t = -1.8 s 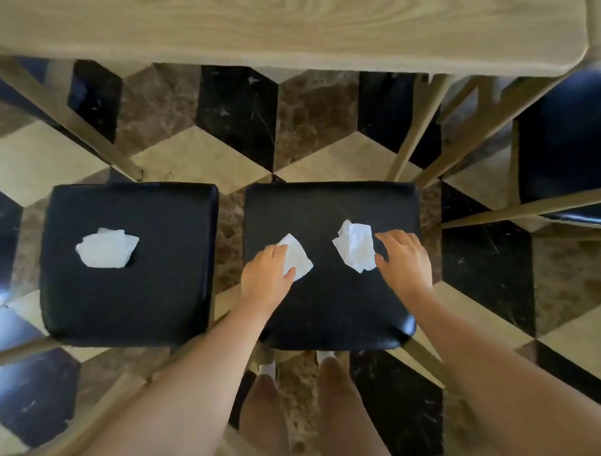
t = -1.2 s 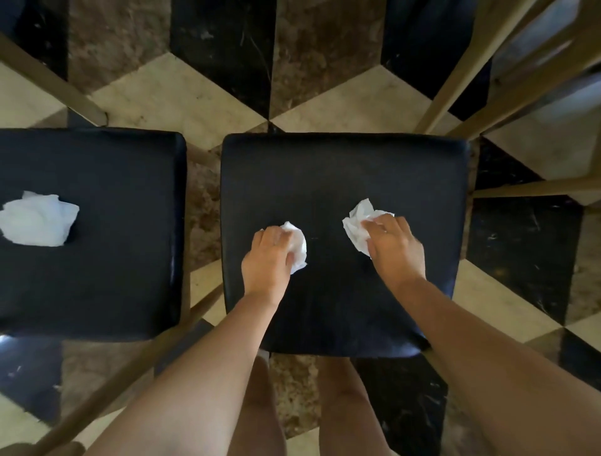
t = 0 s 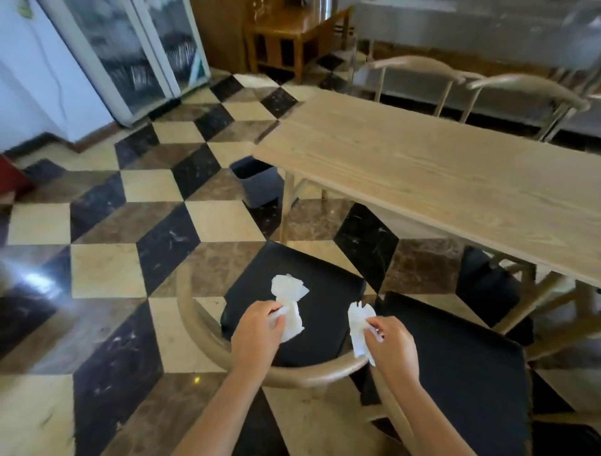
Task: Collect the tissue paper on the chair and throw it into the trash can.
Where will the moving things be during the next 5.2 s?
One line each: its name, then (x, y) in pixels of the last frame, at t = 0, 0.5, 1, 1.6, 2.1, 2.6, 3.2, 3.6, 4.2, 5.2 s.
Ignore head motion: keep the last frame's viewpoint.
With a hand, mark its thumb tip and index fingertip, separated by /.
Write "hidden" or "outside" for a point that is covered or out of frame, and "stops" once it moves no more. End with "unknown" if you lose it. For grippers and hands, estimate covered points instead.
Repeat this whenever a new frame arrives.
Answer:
crumpled white tissue: (290, 321) (229, 294) (225, 239) (233, 235) (239, 257) (236, 263) (176, 230) (97, 230) (81, 191) (192, 107)
crumpled white tissue: (361, 328) (265, 293) (232, 228) (239, 235) (244, 257) (242, 262) (180, 231) (101, 231) (84, 192) (193, 108)
crumpled white tissue: (288, 288) (288, 288) (288, 288) (288, 288) (288, 288) (280, 280) (222, 222) (135, 220) (109, 182) (212, 109)
left hand: (283, 311)/(279, 302) (223, 284)/(224, 282) (223, 232)/(226, 232) (237, 235)/(237, 230) (237, 261)/(235, 262) (235, 266)/(236, 263) (169, 228)/(166, 228) (87, 227)/(88, 228) (75, 188)/(76, 188) (189, 106)/(189, 108)
right hand: (370, 325)/(366, 319) (271, 286)/(271, 278) (238, 227)/(237, 222) (240, 242)/(238, 235) (285, 283)/(289, 274) (292, 287)/(287, 288) (230, 223)/(230, 218) (140, 219)/(142, 214) (114, 184)/(110, 182) (217, 110)/(214, 109)

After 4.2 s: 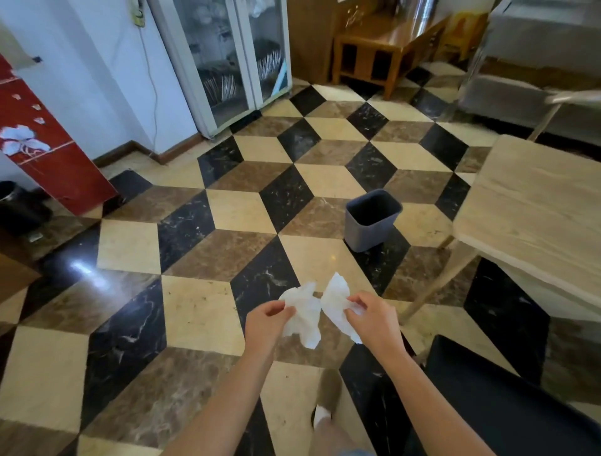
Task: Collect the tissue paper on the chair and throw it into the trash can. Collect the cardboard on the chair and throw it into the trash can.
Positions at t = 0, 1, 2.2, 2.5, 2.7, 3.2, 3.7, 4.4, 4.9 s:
crumpled white tissue: (300, 312) (351, 152) (376, 177) hidden hidden hidden hidden hidden hidden
crumpled white tissue: (305, 316) (353, 154) (378, 176) hidden hidden hidden hidden hidden hidden
crumpled white tissue: (339, 304) (378, 157) (382, 175) hidden hidden hidden hidden hidden hidden
left hand: (292, 308)/(289, 304) (347, 150)/(346, 152) (371, 176)/(371, 177) (376, 125)/(375, 126) (375, 100)/(374, 100) (361, 78)/(360, 77) (366, 47)/(369, 44) (453, 32)/(457, 30) (525, 19)/(529, 20)
right hand: (348, 309)/(346, 306) (385, 159)/(383, 158) (385, 178)/(387, 180) (389, 126)/(390, 128) (388, 102)/(389, 102) (369, 80)/(372, 81) (379, 51)/(384, 53) (461, 37)/(466, 38) (528, 27)/(534, 29)

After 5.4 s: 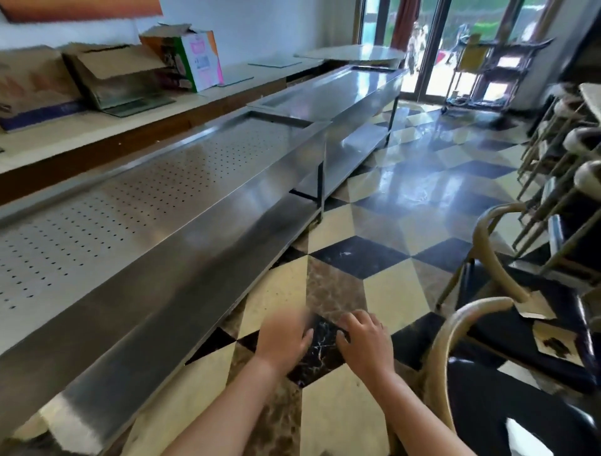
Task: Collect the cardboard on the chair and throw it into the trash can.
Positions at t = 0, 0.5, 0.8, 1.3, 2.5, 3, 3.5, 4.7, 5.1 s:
brown cardboard piece with tabs: (534, 306) (534, 306) (534, 306) (534, 306) (534, 306) (525, 304) (551, 295) (588, 373) (594, 379)
brown cardboard square with round hole: (557, 344) (557, 344) (557, 344) (557, 344) (557, 344) (555, 342) (573, 332) outside outside
left hand: (314, 325)/(308, 311) (377, 220)/(375, 210) (416, 185)/(418, 180) (502, 190)/(509, 188) (556, 287)/(570, 294) (533, 300)/(540, 303) (547, 282)/(541, 282) (588, 349)/(586, 360) (596, 362)/(597, 366)
right hand: (338, 329)/(340, 317) (390, 227)/(393, 221) (426, 192)/(432, 187) (509, 203)/(520, 203) (567, 327)/(575, 340) (542, 339)/(556, 356) (565, 336)/(565, 339) outside outside

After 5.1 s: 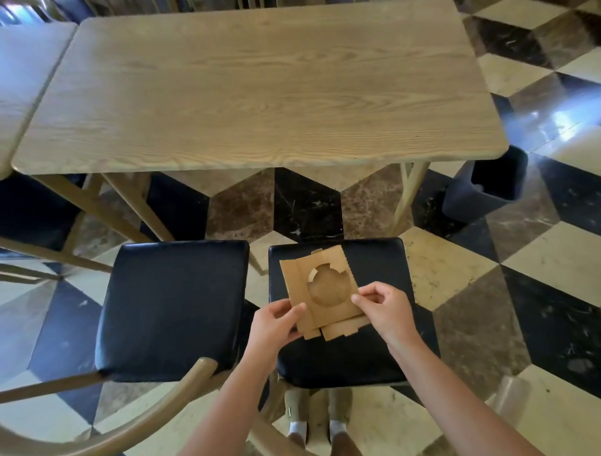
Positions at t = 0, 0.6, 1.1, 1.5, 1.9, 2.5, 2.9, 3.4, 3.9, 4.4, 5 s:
folded white tissue: (327, 295) (327, 295) (329, 297) (343, 301) (407, 307) outside outside outside outside outside (515, 160)
brown cardboard piece with tabs: (324, 306) (305, 304) (290, 308) (300, 310) (341, 319) (528, 411) outside outside outside outside (505, 170)
brown cardboard square with round hole: (322, 287) (299, 289) (284, 298) (296, 299) (341, 301) (532, 381) outside outside outside outside (505, 163)
left hand: (302, 303)/(301, 299) (285, 307)/(286, 304) (273, 317)/(277, 314) (283, 317)/(287, 317) (316, 316)/(324, 321) (485, 386)/(502, 406) outside outside outside (597, 124)/(591, 126) (497, 169)/(496, 168)
right hand: (351, 296)/(353, 294) (333, 289)/(339, 277) (332, 313)/(326, 297) (351, 303)/(347, 300) (410, 312)/(410, 301) outside outside outside outside outside (522, 157)/(517, 159)

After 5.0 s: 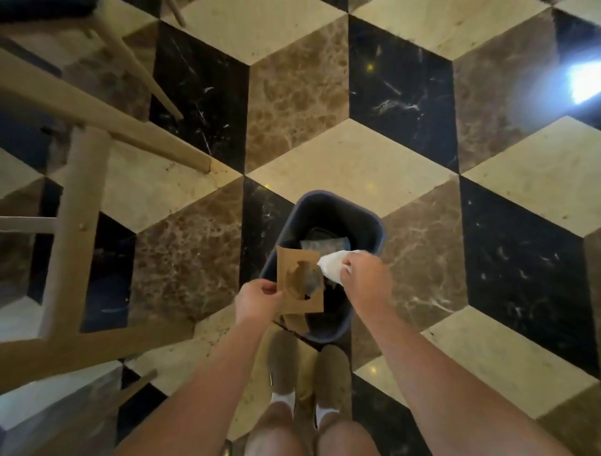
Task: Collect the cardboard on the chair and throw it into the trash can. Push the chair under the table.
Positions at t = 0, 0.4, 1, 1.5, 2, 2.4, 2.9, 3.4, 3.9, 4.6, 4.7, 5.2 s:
folded white tissue: (334, 265) (331, 252) hidden hidden hidden hidden hidden hidden hidden hidden hidden hidden
brown cardboard piece with tabs: (298, 295) (309, 276) hidden hidden hidden hidden hidden hidden hidden hidden hidden hidden
brown cardboard square with round hole: (300, 280) (307, 268) hidden hidden hidden hidden hidden hidden hidden hidden hidden hidden
right hand: (348, 262)/(346, 258) (336, 274)/(338, 269) unknown

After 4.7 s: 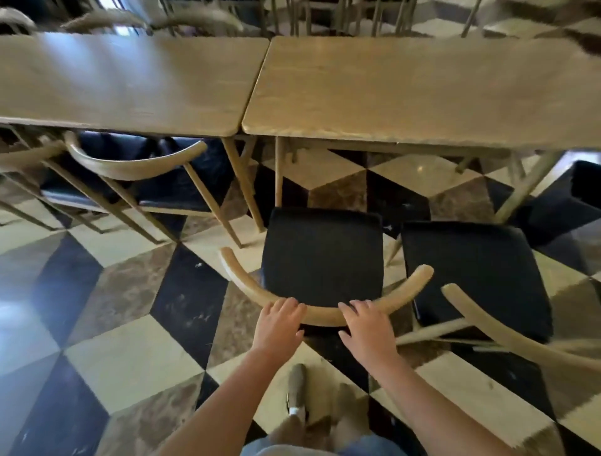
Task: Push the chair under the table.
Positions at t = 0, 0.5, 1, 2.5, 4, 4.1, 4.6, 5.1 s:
wooden chair with black seat: (322, 260) (323, 262) (324, 244) (331, 196) (331, 186) stops
left hand: (307, 326)/(306, 304) (289, 309)/(292, 298) (293, 273)/(297, 262) (314, 172)/(315, 164) (579, 331)/(565, 306) (590, 348)/(573, 323) (586, 371)/(563, 355) (554, 348)/(540, 327)
right hand: (336, 329)/(339, 300) (339, 338)/(345, 316) (338, 295)/(344, 276) (350, 185)/(355, 172) outside outside outside outside/(597, 342)

